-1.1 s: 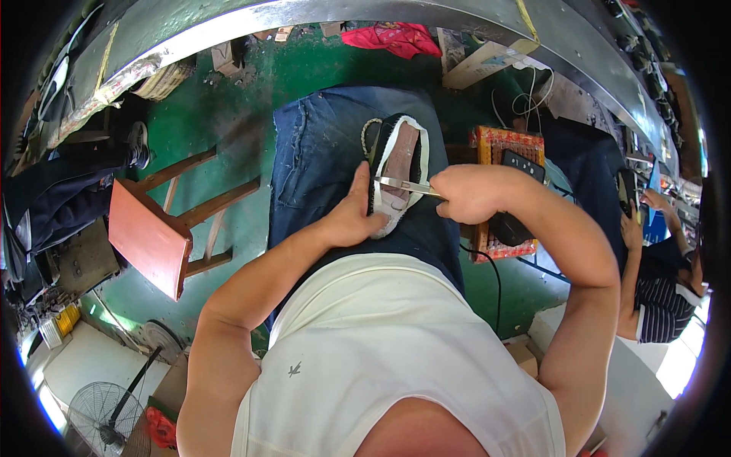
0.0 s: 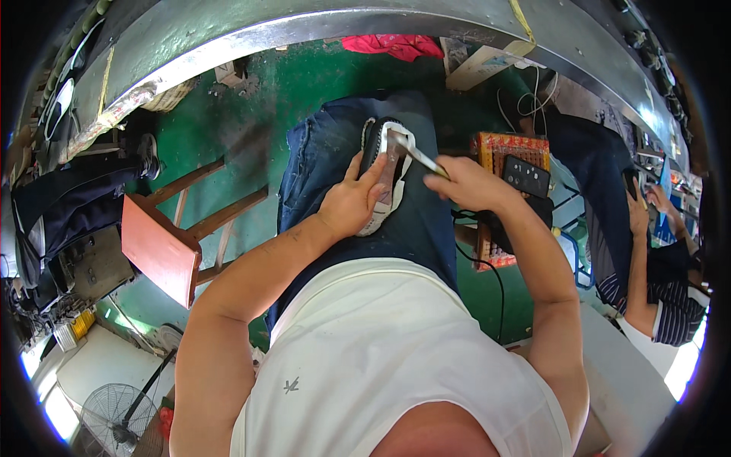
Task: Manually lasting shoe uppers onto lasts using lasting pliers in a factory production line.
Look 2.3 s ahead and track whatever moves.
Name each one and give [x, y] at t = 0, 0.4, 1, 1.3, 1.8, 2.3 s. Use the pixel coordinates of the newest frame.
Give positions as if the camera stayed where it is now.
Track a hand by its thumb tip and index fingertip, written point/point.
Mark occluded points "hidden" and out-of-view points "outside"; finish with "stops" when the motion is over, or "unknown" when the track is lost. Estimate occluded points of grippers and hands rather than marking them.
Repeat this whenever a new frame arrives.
black shoe upper on a last: [383, 175] [385, 177] [382, 152] [369, 182] [393, 184] [392, 185]
metal lasting pliers: [420, 158] [406, 160] [452, 181] [450, 181] [422, 200] [429, 193]
left hand: [380, 187]/[383, 153] [364, 193]/[349, 174] [361, 182]/[346, 120] [408, 139]/[389, 114] [373, 198]/[369, 198] [382, 202]/[371, 152]
right hand: [428, 187]/[441, 190] [408, 185]/[422, 192] [450, 195]/[441, 201] [442, 204]/[439, 198] [438, 225]/[445, 223] [445, 202]/[451, 190]

